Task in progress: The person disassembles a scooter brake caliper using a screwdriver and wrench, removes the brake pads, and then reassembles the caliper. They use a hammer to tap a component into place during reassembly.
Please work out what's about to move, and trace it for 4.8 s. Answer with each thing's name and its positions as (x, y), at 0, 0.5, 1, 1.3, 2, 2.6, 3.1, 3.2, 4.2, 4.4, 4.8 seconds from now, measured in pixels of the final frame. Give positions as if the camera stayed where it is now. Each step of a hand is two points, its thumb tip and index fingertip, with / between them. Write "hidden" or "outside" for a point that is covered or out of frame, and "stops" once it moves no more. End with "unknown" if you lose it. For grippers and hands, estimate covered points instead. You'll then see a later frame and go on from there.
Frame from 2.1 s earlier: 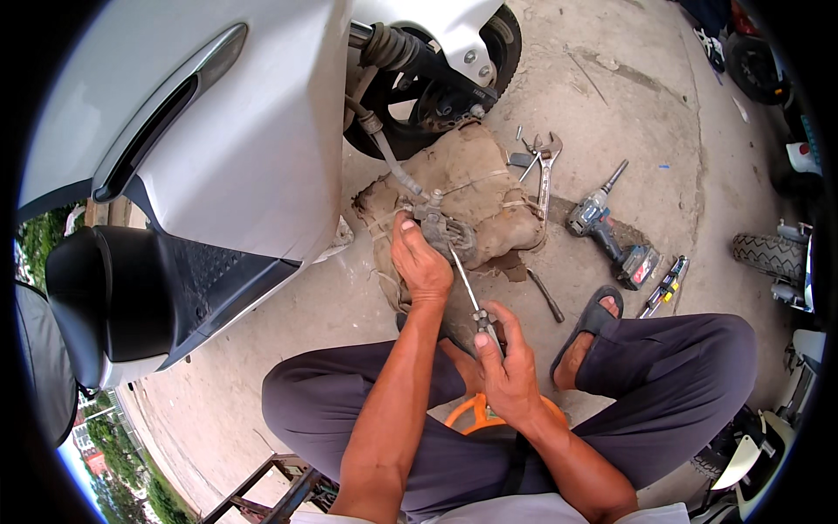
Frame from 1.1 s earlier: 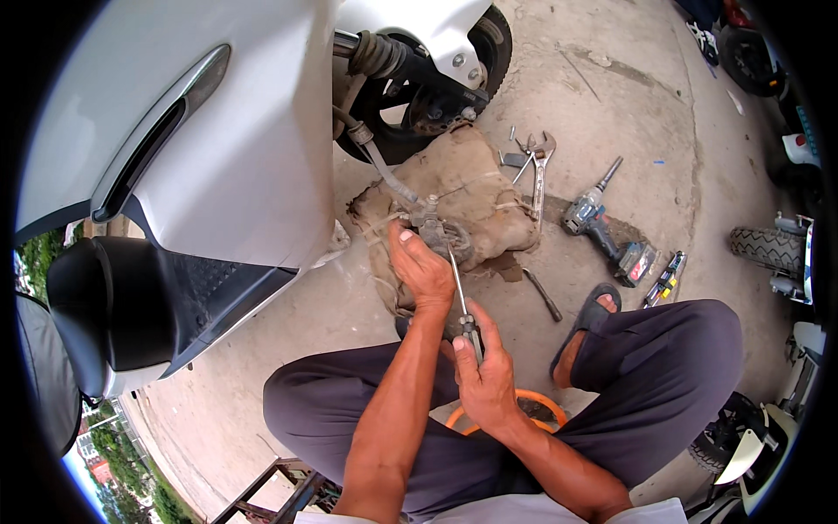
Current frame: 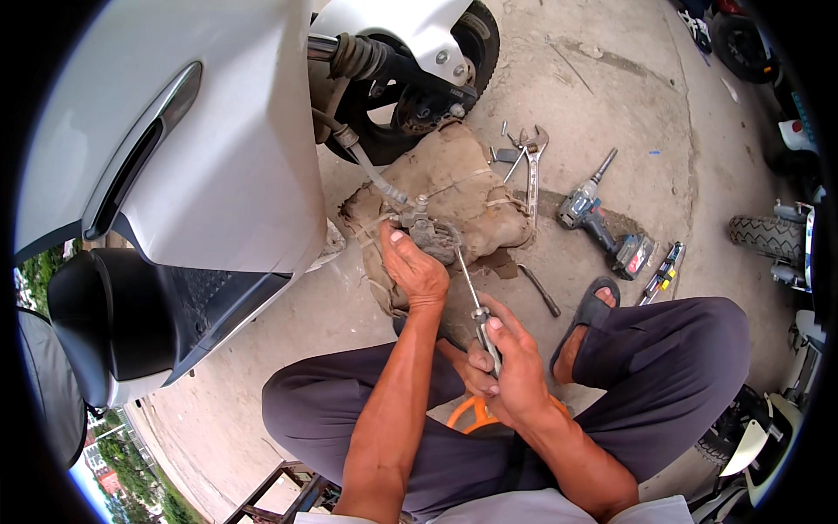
screwdriver with shiny shaft: (478, 309) (477, 308) (476, 308) (475, 305) (474, 308) (458, 310) (469, 310) (480, 306) (494, 293) stops
right hand: (492, 319)/(471, 299) (493, 317)/(469, 295) (495, 318)/(470, 296) (490, 318)/(466, 296) (479, 326)/(475, 295) (456, 334)/(465, 293) (467, 335)/(476, 296) (478, 331)/(486, 293) (506, 325)/(499, 288) stops

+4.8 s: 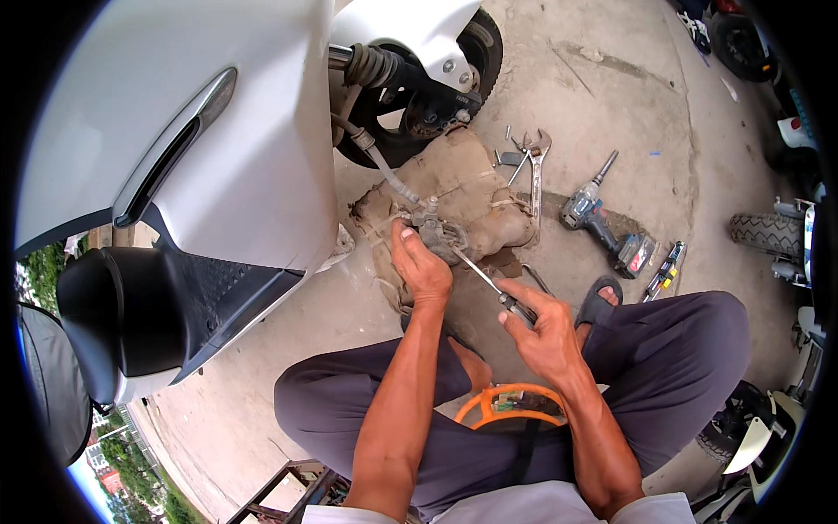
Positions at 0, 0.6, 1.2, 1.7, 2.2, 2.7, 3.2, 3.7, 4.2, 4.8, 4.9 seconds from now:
screwdriver with shiny shaft: (501, 293) (491, 298) (486, 292) (487, 288) (487, 288) (487, 287) (483, 288) (485, 286) (484, 286) (481, 282) (476, 281)
right hand: (506, 316)/(503, 284) (497, 319)/(494, 289) (495, 314)/(490, 285) (497, 314)/(490, 285) (499, 314)/(491, 284) (499, 313)/(489, 283) (495, 314)/(488, 284) (497, 314)/(489, 284) (497, 315)/(488, 284) stops

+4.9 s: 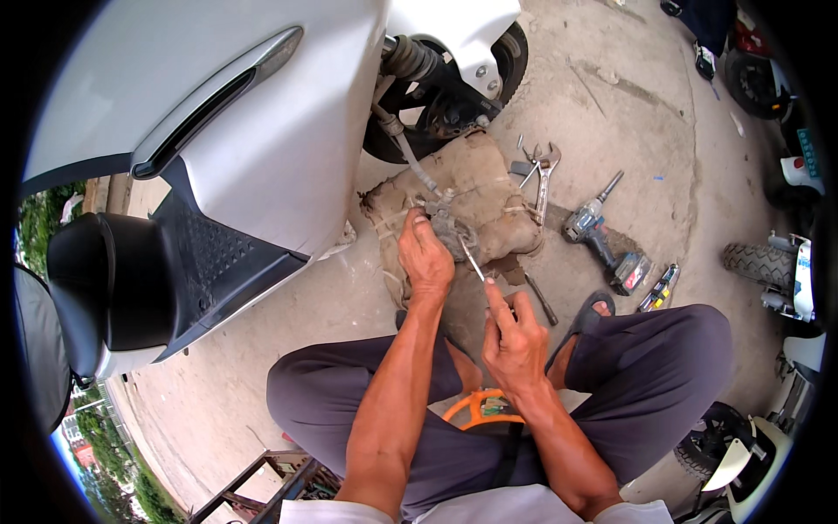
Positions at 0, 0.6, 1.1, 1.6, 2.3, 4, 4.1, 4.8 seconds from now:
grey brake caliper: (450, 233) (451, 236) (454, 230) (467, 212) hidden hidden hidden (481, 219)
screwdriver with shiny shaft: (484, 282) (519, 290) (500, 319) (484, 306) hidden hidden hidden (474, 298)
L-shaped socket wrench: (541, 299) (541, 299) (541, 299) (541, 299) hidden hidden hidden (549, 274)
left hand: (421, 219)/(427, 214) (418, 219)/(427, 214) (410, 215)/(422, 214) (425, 213)/(418, 201) (300, 510)/(274, 517) outside outside outside
right hand: (495, 317)/(491, 283) (515, 305)/(524, 283) (487, 335)/(498, 319) (489, 322)/(493, 306) (462, 284)/(454, 272) (436, 285)/(432, 282) (442, 284)/(438, 281) (566, 274)/(570, 269)

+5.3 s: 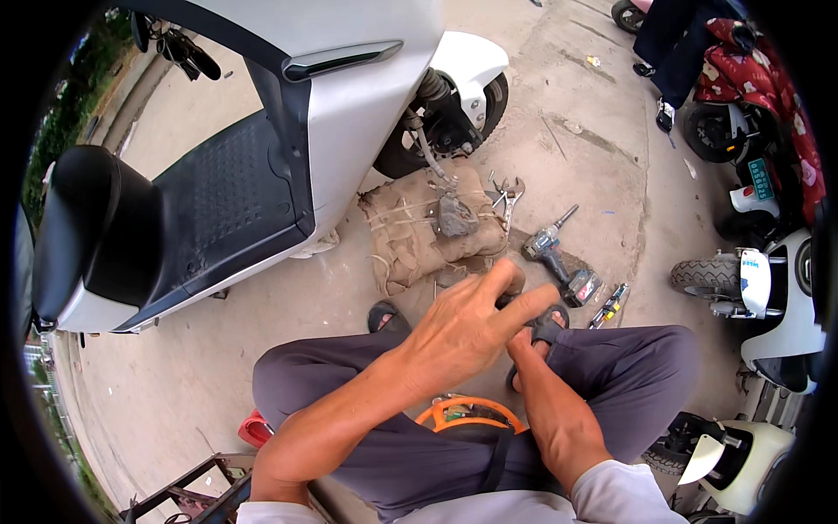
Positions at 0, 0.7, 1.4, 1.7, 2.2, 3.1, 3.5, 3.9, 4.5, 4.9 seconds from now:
L-shaped socket wrench: (511, 285) (519, 273) (579, 307) (580, 309) (573, 335) (554, 317) (555, 317) (526, 307) (555, 317) (555, 315)
black-handled screwdriver: (504, 291) (496, 265) (499, 260) (502, 257) (500, 256) (498, 257) (500, 254) (490, 247) (501, 254) (501, 250)
left hand: (513, 318)/(538, 286) (534, 299)/(537, 283) (519, 293)/(529, 273) (520, 285)/(529, 270) (518, 276)/(522, 269) (519, 276)/(521, 271) (517, 274)/(520, 267) (511, 270)/(517, 262) (520, 270)/(521, 265) (521, 268)/(523, 261)
right hand: (503, 314)/(507, 317) (523, 285)/(517, 290) (568, 322)/(552, 329) (572, 324)/(557, 329) (545, 332)/(530, 341) (538, 328)/(526, 341) (543, 328)/(527, 343) (524, 324)/(511, 340) (543, 322)/(526, 339) (543, 322)/(527, 340)

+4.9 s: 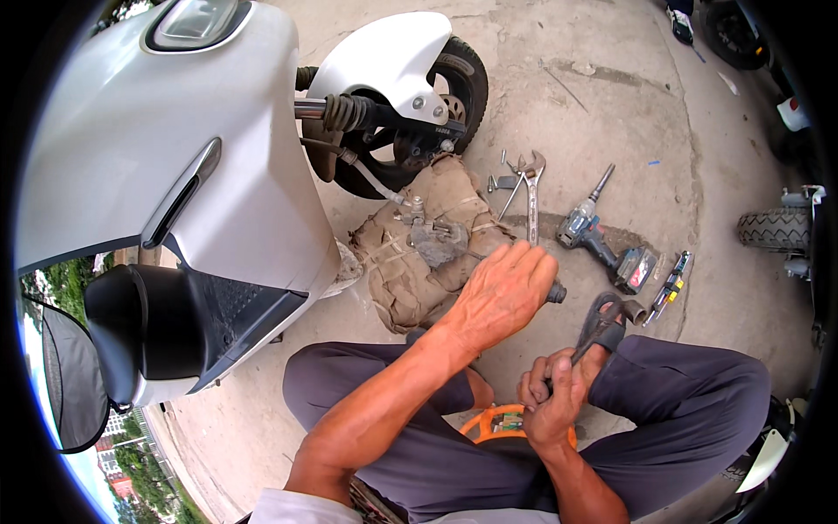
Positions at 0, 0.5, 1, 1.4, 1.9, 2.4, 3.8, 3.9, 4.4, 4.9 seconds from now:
L-shaped socket wrench: (588, 339) (635, 353) (588, 332) (589, 334) (583, 340) (583, 330) (548, 304) (550, 301) (529, 333) (529, 333)
black-handled screwdriver: (508, 270) (510, 271) (514, 274) (509, 274) (504, 273) (509, 279) (547, 331) (544, 321) (549, 285) (549, 285)
left hand: (538, 286)/(538, 280) (532, 284)/(537, 275) (543, 289)/(542, 281) (538, 288)/(538, 281) (534, 286)/(534, 280) (542, 298)/(543, 289) (553, 346)/(548, 321) (547, 337)/(540, 313) (424, 250)/(424, 229) (420, 257)/(427, 238)
right hand: (568, 356)/(551, 375) (590, 352)/(570, 371) (569, 345)/(554, 364) (573, 346)/(557, 364) (557, 350)/(543, 369) (561, 345)/(547, 365) (543, 337)/(531, 337) (541, 335)/(531, 338) (502, 304)/(532, 276) (447, 276)/(467, 237)

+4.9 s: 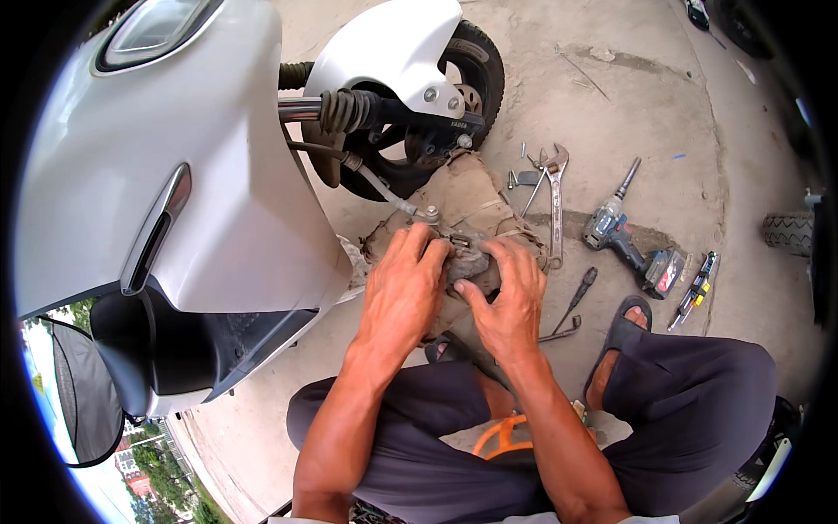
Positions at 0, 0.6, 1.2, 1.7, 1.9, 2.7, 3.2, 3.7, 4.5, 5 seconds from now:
small dark brake pad: hidden hidden hidden hidden hidden (390, 299) (371, 349) (331, 337) (260, 312) (314, 334)
left hand: (436, 269)/(444, 248) (431, 281)/(428, 265) (425, 292)/(426, 279) (427, 299)/(431, 278) (430, 296)/(430, 280) (404, 305)/(398, 291) (375, 358)/(379, 355) (392, 361)/(398, 360) (263, 317)/(257, 307) (328, 347)/(311, 317)
right hand: (466, 287)/(488, 244) (452, 300)/(473, 248) (444, 309)/(460, 257) (453, 306)/(466, 256) (455, 307)/(466, 257) (456, 301)/(474, 250) (460, 288)/(484, 239) (464, 278)/(491, 235) (474, 270)/(500, 228) (457, 275)/(485, 231)

